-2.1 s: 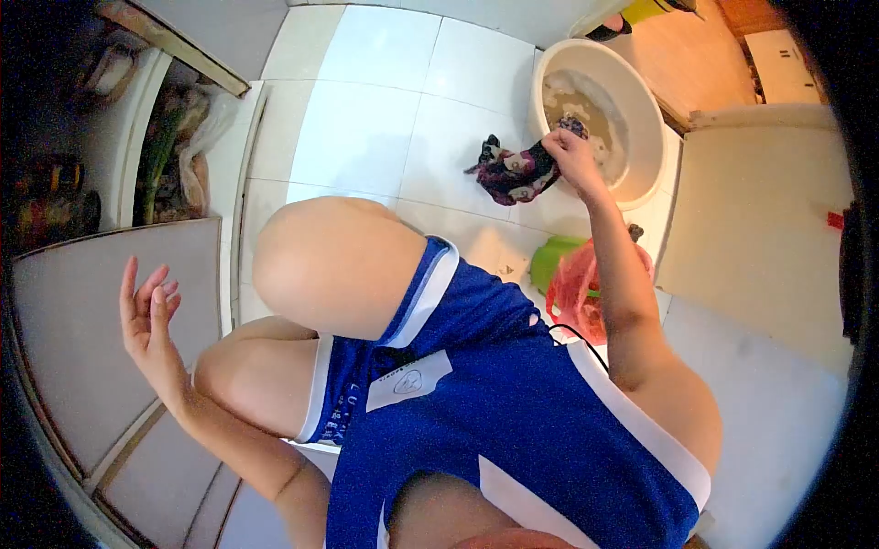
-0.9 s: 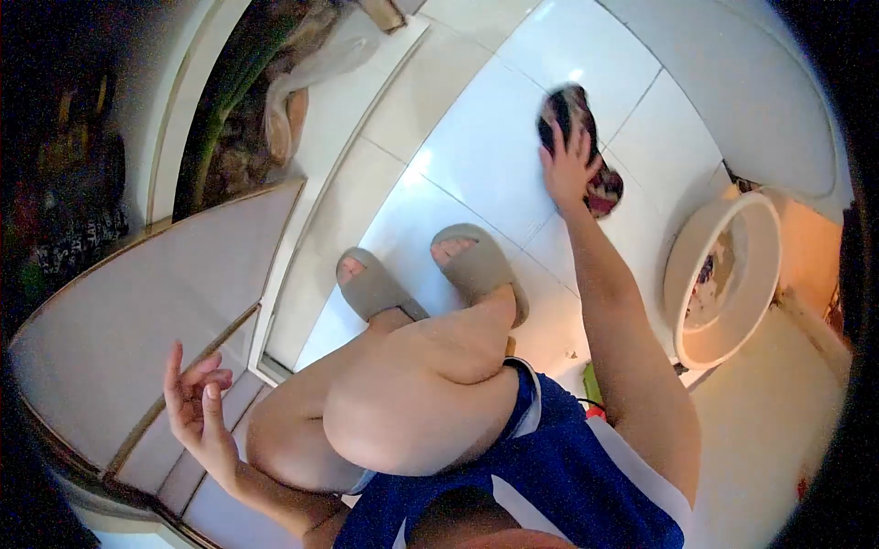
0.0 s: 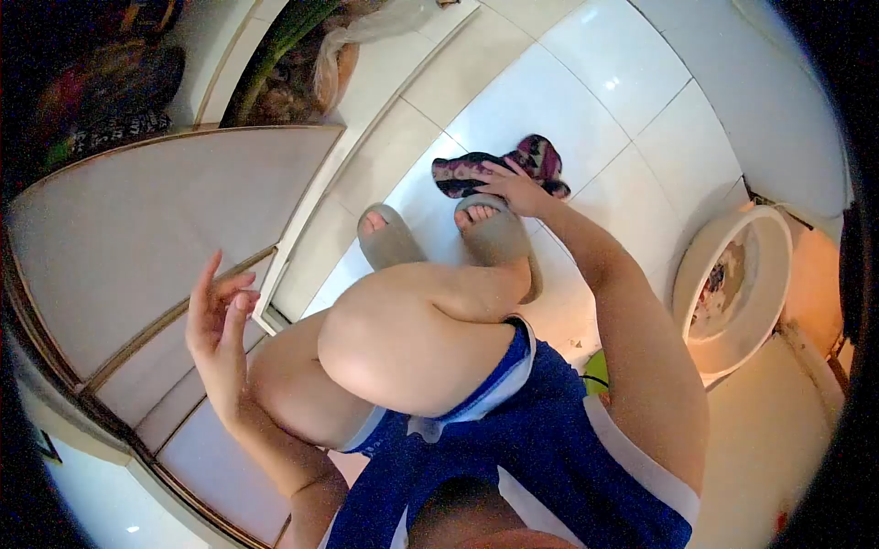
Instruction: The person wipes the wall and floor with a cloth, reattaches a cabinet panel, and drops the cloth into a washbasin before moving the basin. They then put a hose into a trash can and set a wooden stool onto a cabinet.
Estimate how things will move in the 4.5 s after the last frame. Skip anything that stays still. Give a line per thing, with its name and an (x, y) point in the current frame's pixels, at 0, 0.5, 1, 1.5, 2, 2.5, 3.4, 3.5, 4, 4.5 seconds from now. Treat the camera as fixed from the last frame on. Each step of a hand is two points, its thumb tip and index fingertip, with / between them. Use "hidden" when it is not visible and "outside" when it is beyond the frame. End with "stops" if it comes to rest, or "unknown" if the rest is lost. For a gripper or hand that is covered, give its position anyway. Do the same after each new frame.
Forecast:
dark patterned cloth: (500, 167) (566, 251) (598, 266) (604, 281) (624, 276) (689, 378) (750, 356) (748, 336) (762, 318) (762, 318)
beige plastic washbasin: (732, 291) (732, 291) (732, 291) (732, 291) (732, 291) (732, 291) (732, 291) (732, 291) (733, 293) (752, 319)
left hand: (240, 293)/(216, 255) (238, 320)/(211, 278) (237, 358)/(210, 288) (590, 67)/(611, 53) (619, 200)/(617, 176) (713, 322)/(698, 285) (795, 249)/(790, 218) (778, 235)/(774, 205) (757, 232)/(746, 197) (789, 251)/(775, 236)
right hand: (500, 197)/(481, 190) (560, 277)/(556, 265) (604, 285)/(603, 274) (595, 274)/(598, 268) (611, 272)/(611, 272) (699, 410)/(709, 395) (762, 375)/(761, 373) (757, 357)/(758, 355) (709, 365)/(701, 370) (721, 398)/(712, 389)

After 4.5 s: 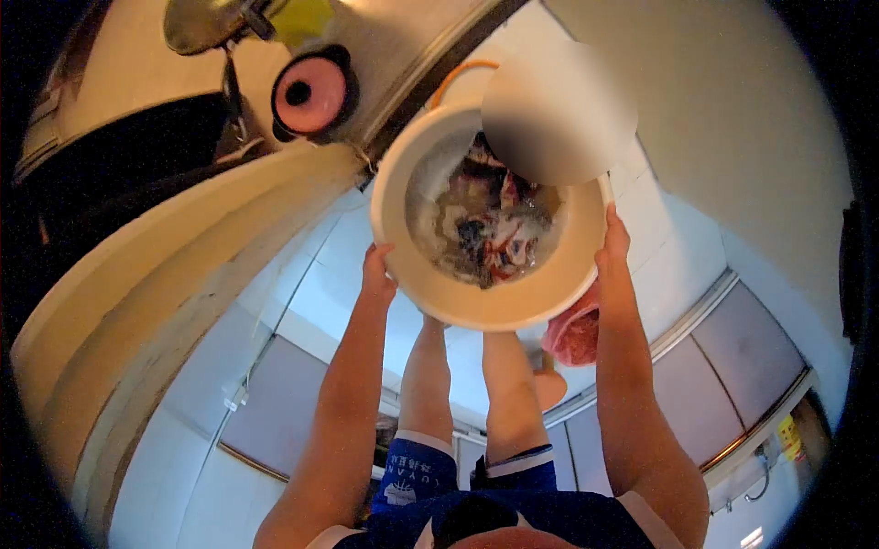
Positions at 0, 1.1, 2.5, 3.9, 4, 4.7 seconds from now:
beige plastic washbasin: (490, 215) (459, 36) (365, 3) (472, 34) stops
left hand: (387, 242)/(388, 231) (144, 206)/(179, 189) (101, 147)/(120, 131) (357, 126)/(338, 114) (374, 177)/(361, 155) (351, 511)/(345, 502)

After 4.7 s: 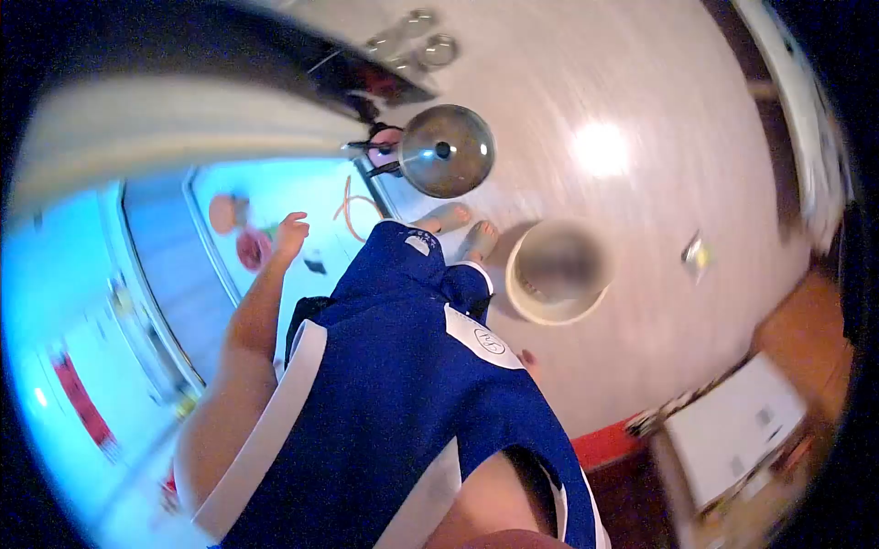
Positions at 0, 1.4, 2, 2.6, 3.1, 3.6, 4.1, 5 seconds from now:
orange rubber hose: (357, 211) (357, 211) (357, 211) (370, 212) (338, 214) (253, 236) (164, 299) (126, 318)
left hand: (308, 227)/(308, 216) (260, 320)/(263, 316) (320, 295)/(323, 294) (355, 300)/(359, 301) (346, 297)/(346, 297) (270, 299)/(271, 296) (197, 331)/(209, 350) (147, 296)/(155, 310)
right hand: (518, 351)/(524, 346) (308, 170)/(315, 163) (288, 213)/(288, 202) (331, 230)/(330, 231) (307, 236)/(307, 238) (215, 260)/(213, 258) (124, 303)/(122, 302) (87, 320)/(90, 320)

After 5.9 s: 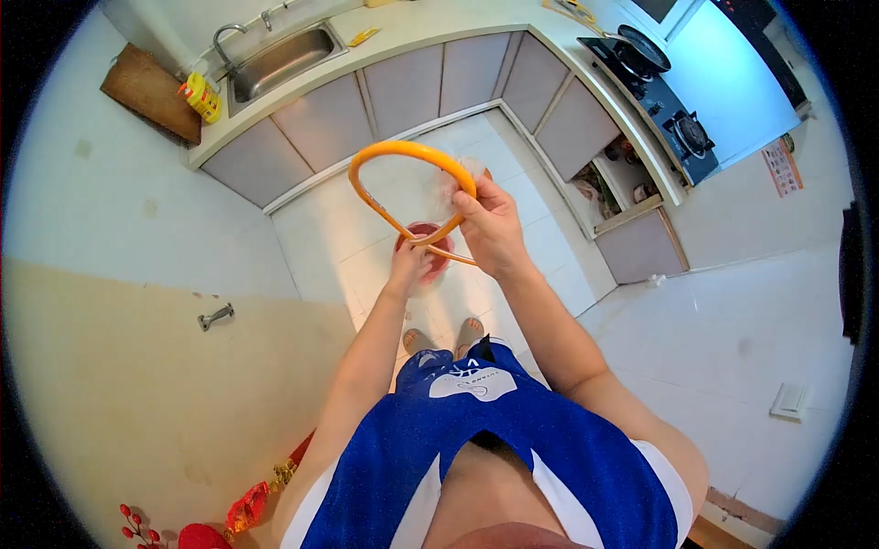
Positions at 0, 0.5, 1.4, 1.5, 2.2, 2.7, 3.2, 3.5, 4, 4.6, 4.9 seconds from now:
orange rubber hose: (412, 195) (445, 183) (430, 238) (426, 237) (373, 280) (397, 244) (417, 246) (416, 246) (421, 254) (429, 247) (428, 246)
left hand: (428, 240)/(428, 236) (442, 238)/(452, 222) (428, 241)/(420, 233) (428, 244)/(420, 237) (388, 276)/(376, 276) (408, 248)/(400, 250) (422, 243)/(407, 250) (419, 244)/(403, 247) (419, 260)/(402, 259) (431, 257)/(414, 246) (426, 261)/(412, 253)
right hand: (459, 192)/(452, 181) (477, 202)/(474, 199) (434, 246)/(441, 246) (432, 247)/(441, 244) (512, 303)/(512, 306) (480, 278)/(479, 280) (490, 274)/(490, 278) (487, 273)/(486, 276) (466, 263)/(466, 266) stops

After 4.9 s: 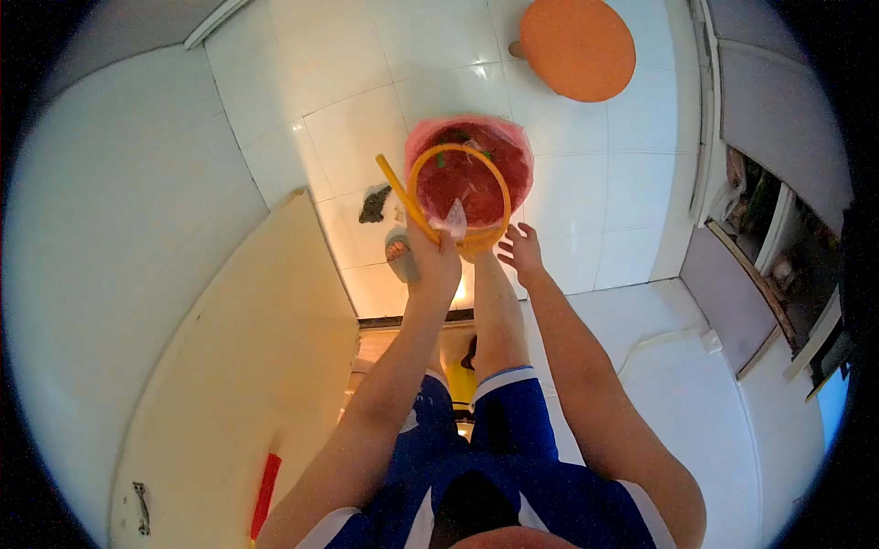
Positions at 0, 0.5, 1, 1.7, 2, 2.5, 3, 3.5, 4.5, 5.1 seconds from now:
orange rubber hose: (456, 198) (381, 296) (332, 396) (317, 422) (329, 414) (432, 263) (448, 185) stops
left hand: (441, 232)/(416, 205) (382, 335)/(349, 315) (344, 415)/(322, 398) (355, 419)/(324, 409) (351, 440)/(299, 412) (409, 306)/(368, 253) (417, 213)/(413, 202) (431, 191)/(416, 164) (409, 142)/(400, 132) (412, 129)/(414, 135)
right hand: (509, 225)/(518, 224) (451, 295)/(450, 290) (375, 405)/(371, 386) (351, 449)/(339, 433) (386, 424)/(382, 403) (471, 290)/(476, 273) (471, 197)/(466, 194) (467, 201)/(472, 199) (499, 144)/(497, 122) (496, 146)/(493, 137)

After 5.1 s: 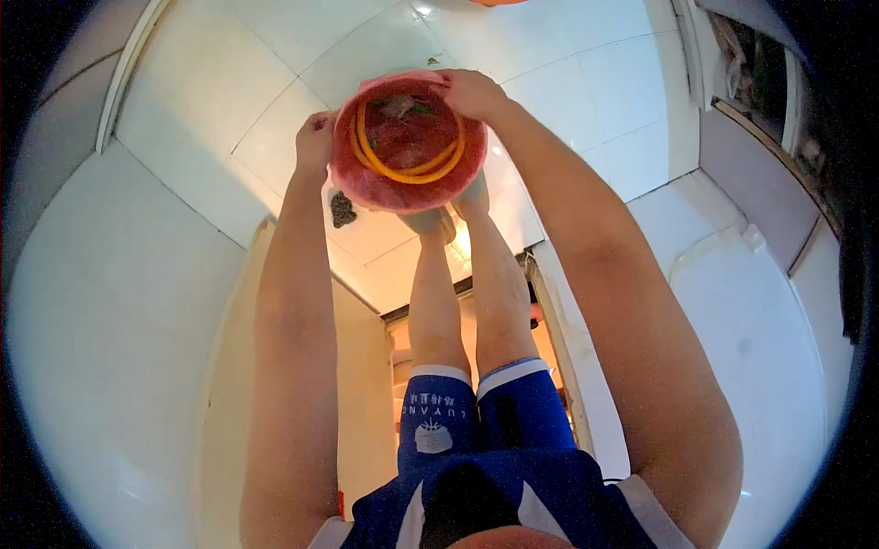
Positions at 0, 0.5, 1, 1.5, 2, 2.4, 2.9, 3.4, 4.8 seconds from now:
green trash can with red liner: (408, 141) (423, 150) (616, 193) (687, 220) (722, 201) (725, 216) (619, 241) (668, 233) (734, 296)
left hand: (334, 114)/(341, 119) (364, 167)/(356, 129) (380, 245)/(351, 210) (347, 325)/(329, 301) (448, 305)/(426, 284) (620, 218)/(595, 206) (568, 176)/(569, 175) (563, 167)/(537, 141) (729, 216)/(726, 208)
right hand: (437, 92)/(432, 83) (469, 114)/(460, 105) (626, 247)/(621, 237) (671, 243)/(671, 234) (716, 224)/(715, 216) (715, 260)/(710, 249) (632, 327)/(630, 306) (654, 304)/(647, 292) (718, 333)/(716, 318)

